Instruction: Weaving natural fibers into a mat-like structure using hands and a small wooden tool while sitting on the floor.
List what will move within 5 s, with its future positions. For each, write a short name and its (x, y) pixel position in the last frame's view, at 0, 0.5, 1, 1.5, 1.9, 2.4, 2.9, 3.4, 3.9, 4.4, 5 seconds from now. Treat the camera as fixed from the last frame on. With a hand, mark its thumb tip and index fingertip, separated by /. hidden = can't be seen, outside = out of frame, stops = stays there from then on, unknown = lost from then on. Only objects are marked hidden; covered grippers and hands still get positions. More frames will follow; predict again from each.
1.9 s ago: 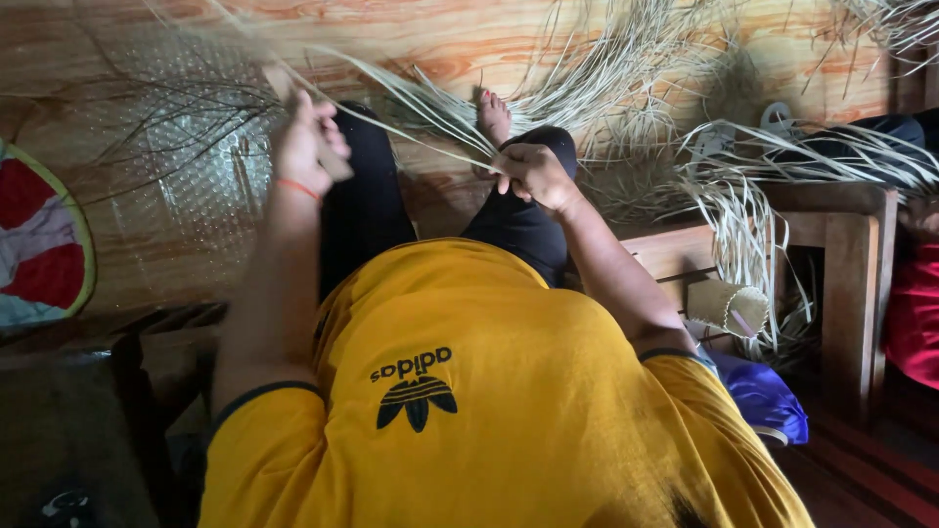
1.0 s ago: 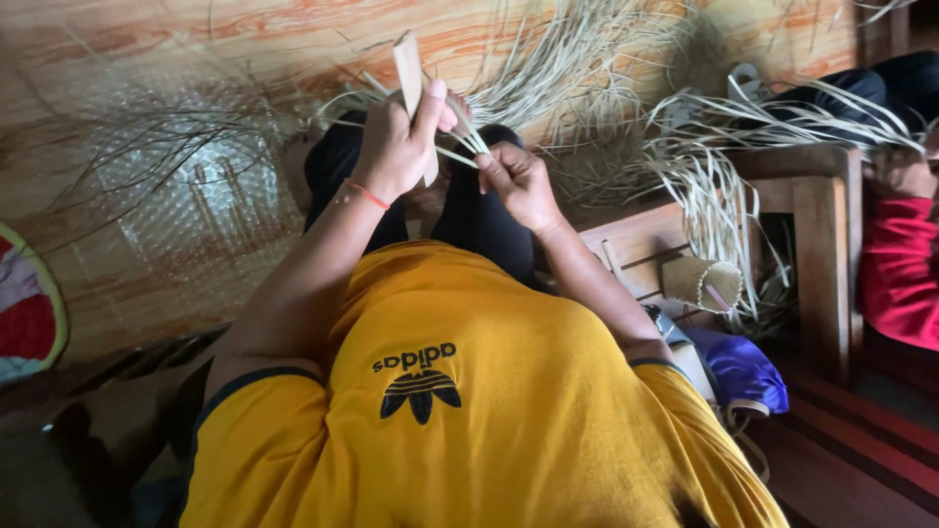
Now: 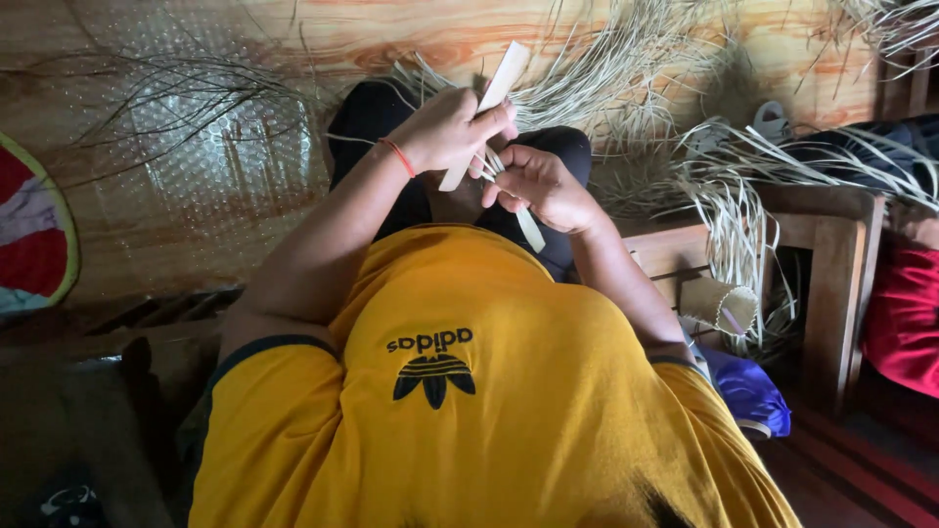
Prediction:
flat wooden scraper tool: (486, 114) (484, 111) (462, 125) (487, 139) (478, 135) (483, 129) (483, 134) (477, 134) (475, 131) (462, 133) (453, 136)
pale split fiber strip: (490, 161) (499, 160) (544, 135) (545, 136) (537, 136) (543, 122) (541, 116) (531, 112) (528, 107) (516, 106) (500, 108)
left hand: (512, 115)/(508, 135) (512, 114)/(526, 128) (496, 127)/(484, 139) (526, 166)/(528, 159) (524, 153)/(528, 146) (527, 157)/(531, 150) (529, 158)/(531, 156) (528, 149)/(526, 166) (524, 143)/(522, 156) (510, 136)/(512, 159) (495, 132)/(493, 147)
right hand: (501, 180)/(495, 175) (508, 180)/(510, 171) (551, 125)/(546, 125) (565, 117)/(558, 111) (564, 133)/(557, 113) (539, 177)/(546, 139) (540, 164)/(542, 131) (526, 161)/(527, 141) (523, 158)/(520, 141) (512, 156)/(505, 144) (496, 160)/(509, 151)

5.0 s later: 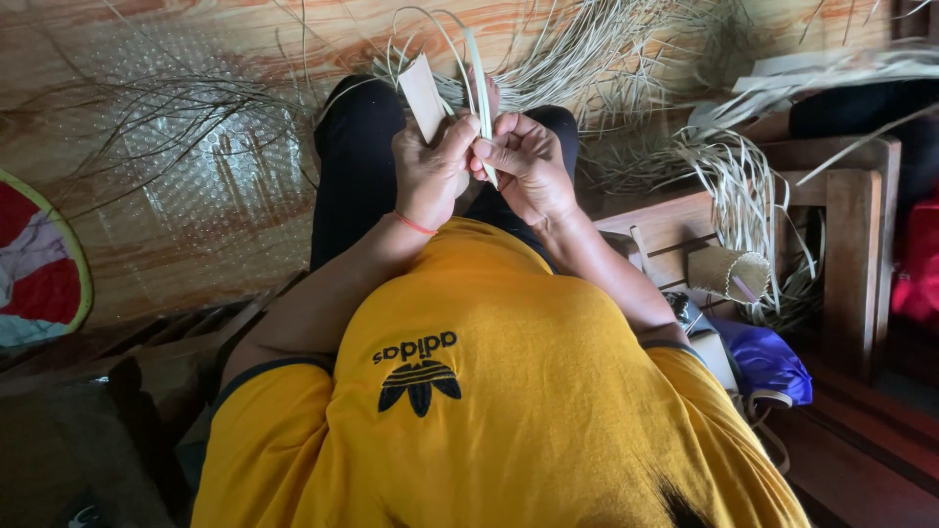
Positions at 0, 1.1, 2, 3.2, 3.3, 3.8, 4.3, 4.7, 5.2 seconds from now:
flat wooden scraper tool: (433, 125) (409, 102) (335, 63) (439, 141) (434, 133) (318, 68) (259, 41) (404, 128) (415, 135)
pale split fiber strip: (480, 91) (464, 128) (441, 149) (480, 108) (473, 103) (423, 136) (403, 137) (450, 96) (436, 97)
left hand: (476, 117)/(475, 133) (447, 102)/(448, 107) (369, 54)/(372, 65) (479, 142)/(478, 139) (474, 137)/(472, 134) (356, 59)/(356, 63) (287, 24)/(289, 32) (435, 128)/(435, 154) (447, 126)/(447, 155)
right hand: (481, 145)/(495, 135) (475, 182)/(500, 170) (507, 239)/(533, 221) (488, 163)/(503, 147) (485, 164)/(499, 147) (493, 199)/(498, 182) (511, 228)/(513, 208) (473, 157)/(481, 135) (460, 157)/(462, 156)

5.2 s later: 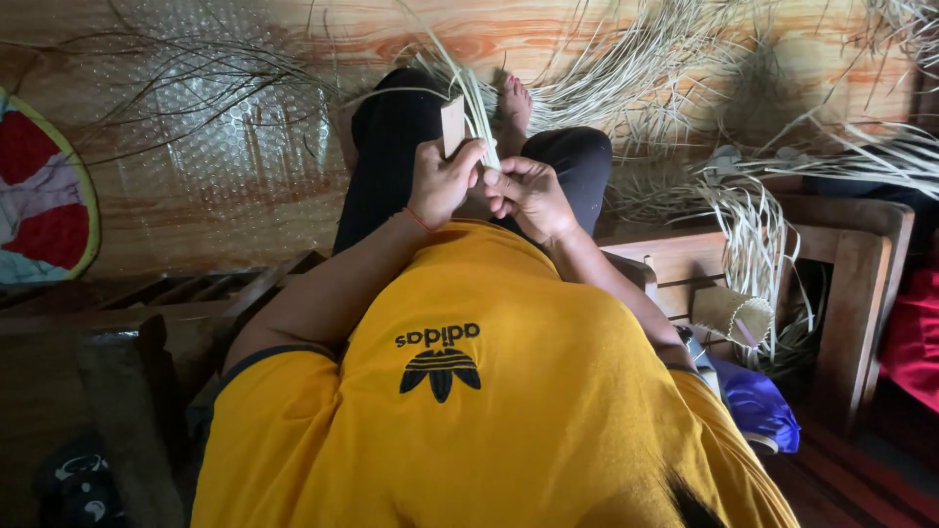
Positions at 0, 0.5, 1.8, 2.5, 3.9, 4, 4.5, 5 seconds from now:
flat wooden scraper tool: (453, 147) (421, 116) (295, 39) (462, 160) (457, 135) (469, 140) (478, 149) (524, 158)
pale split fiber strip: (477, 114) (467, 132) (498, 151) (495, 124) (492, 158) (499, 157) (500, 166) (440, 154)
left hand: (485, 143)/(481, 171) (449, 104)/(455, 117) (319, 35)/(309, 46) (496, 162)/(492, 175) (476, 110)/(462, 153) (488, 117)/(467, 149) (503, 128)/(479, 162) (540, 158)/(503, 176)
right hand: (490, 174)/(491, 173) (495, 206)/(501, 205) (580, 257)/(578, 262) (505, 186)/(506, 182) (523, 194)/(521, 188) (523, 190)/(519, 188) (524, 187)/(521, 183) (510, 194)/(513, 192)

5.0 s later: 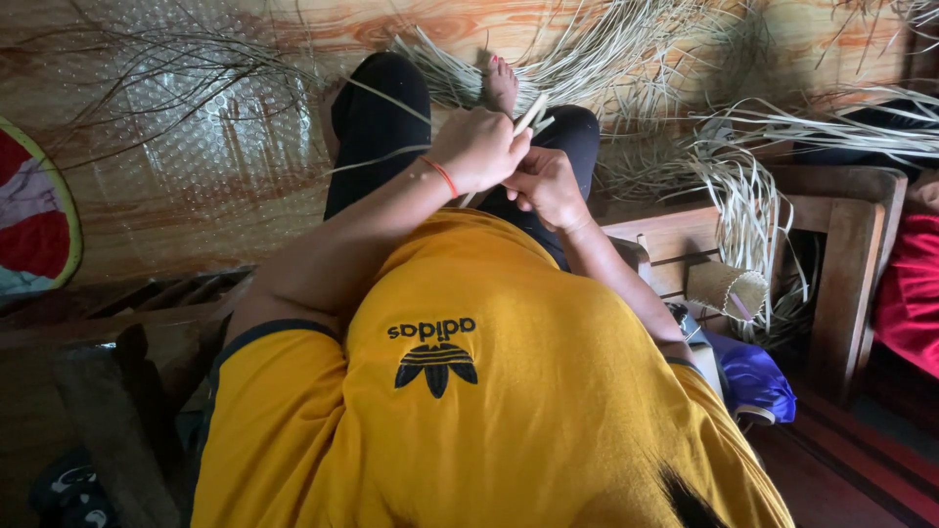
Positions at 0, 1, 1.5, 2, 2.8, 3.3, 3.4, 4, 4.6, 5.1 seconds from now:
flat wooden scraper tool: (514, 135) (512, 149) (493, 138) (353, 58) (520, 142) (461, 102) (442, 88) (440, 80) (459, 143) (471, 139)
pale split fiber strip: (425, 135) (416, 132) (417, 140) (436, 144) (415, 135) (474, 155) (466, 156) (505, 157) (459, 166) (404, 124)
left hand: (530, 135)/(492, 155) (516, 156)/(493, 167) (493, 137)/(484, 145) (355, 52)/(356, 21) (528, 148)/(508, 153) (466, 99)/(450, 114) (444, 87)/(430, 106) (445, 77)/(433, 96) (481, 128)/(464, 156) (306, 30)/(310, 37)
right hand: (501, 174)/(504, 171) (500, 183)/(497, 181) (489, 183)/(488, 182) (516, 196)/(517, 202) (506, 179)/(506, 179) (513, 189)/(516, 200) (525, 197)/(529, 205) (622, 224)/(616, 216) (476, 169)/(478, 172) (487, 161)/(487, 163)

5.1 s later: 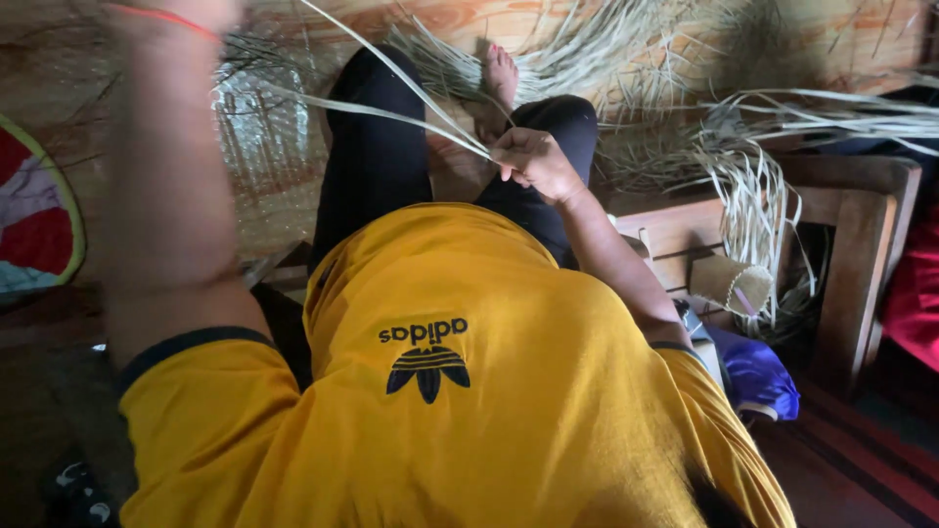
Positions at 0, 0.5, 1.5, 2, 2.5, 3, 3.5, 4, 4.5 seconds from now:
flat wooden scraper tool: (478, 131) (490, 127) (482, 133) (472, 108) (340, 53) (387, 56) (491, 120) (392, 47) (324, 22)
pale split fiber strip: (411, 117) (399, 150) (394, 144) (393, 121) (415, 137) (417, 143) (397, 127) (436, 127) (420, 134)
left hand: (309, 23)/(313, 31) (503, 117)/(478, 140) (499, 121)/(474, 141) (477, 107)/(459, 122) (344, 50)/(347, 13) (395, 64)/(383, 77) (504, 118)/(481, 131) (385, 48)/(380, 38) (336, 35)/(342, 44)
right hand: (495, 153)/(495, 155) (493, 170)/(486, 164) (476, 165)/(477, 174) (472, 168)/(468, 167) (492, 179)/(494, 183) (491, 171)/(493, 174) (479, 170)/(480, 165) (502, 171)/(504, 176) (514, 176)/(517, 180)

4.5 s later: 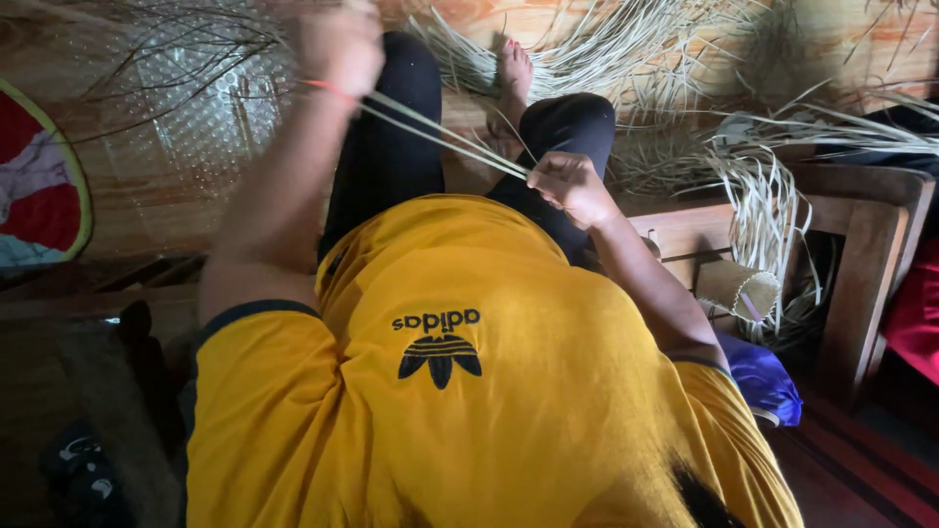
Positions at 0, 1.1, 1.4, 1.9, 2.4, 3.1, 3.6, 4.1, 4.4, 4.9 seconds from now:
flat wooden scraper tool: (352, 15) (471, 74) (423, 32) (346, 26) (468, 80) (489, 87) (498, 125) (448, 59) (363, 21) (349, 18)
pale split fiber strip: (440, 133) (485, 142) (477, 131) (451, 128) (510, 141) (494, 129) (535, 142) (473, 138) stops
left hand: (362, 28)/(368, 37) (473, 71)/(459, 80) (423, 37)/(420, 44) (349, 24)/(341, 42) (477, 71)/(457, 101) (506, 75)/(480, 108) (513, 114)/(485, 129) (450, 59)/(443, 59) (375, 17)/(376, 15) (367, 21)/(359, 30)
right hand: (531, 181)/(534, 185) (531, 187)/(531, 193) (559, 190)/(562, 196) (593, 193)/(594, 195) (642, 160)/(648, 137) (489, 149)/(486, 147) (492, 173)/(485, 163) (491, 161)/(488, 163) (506, 169)/(504, 172) (509, 163)/(510, 171)

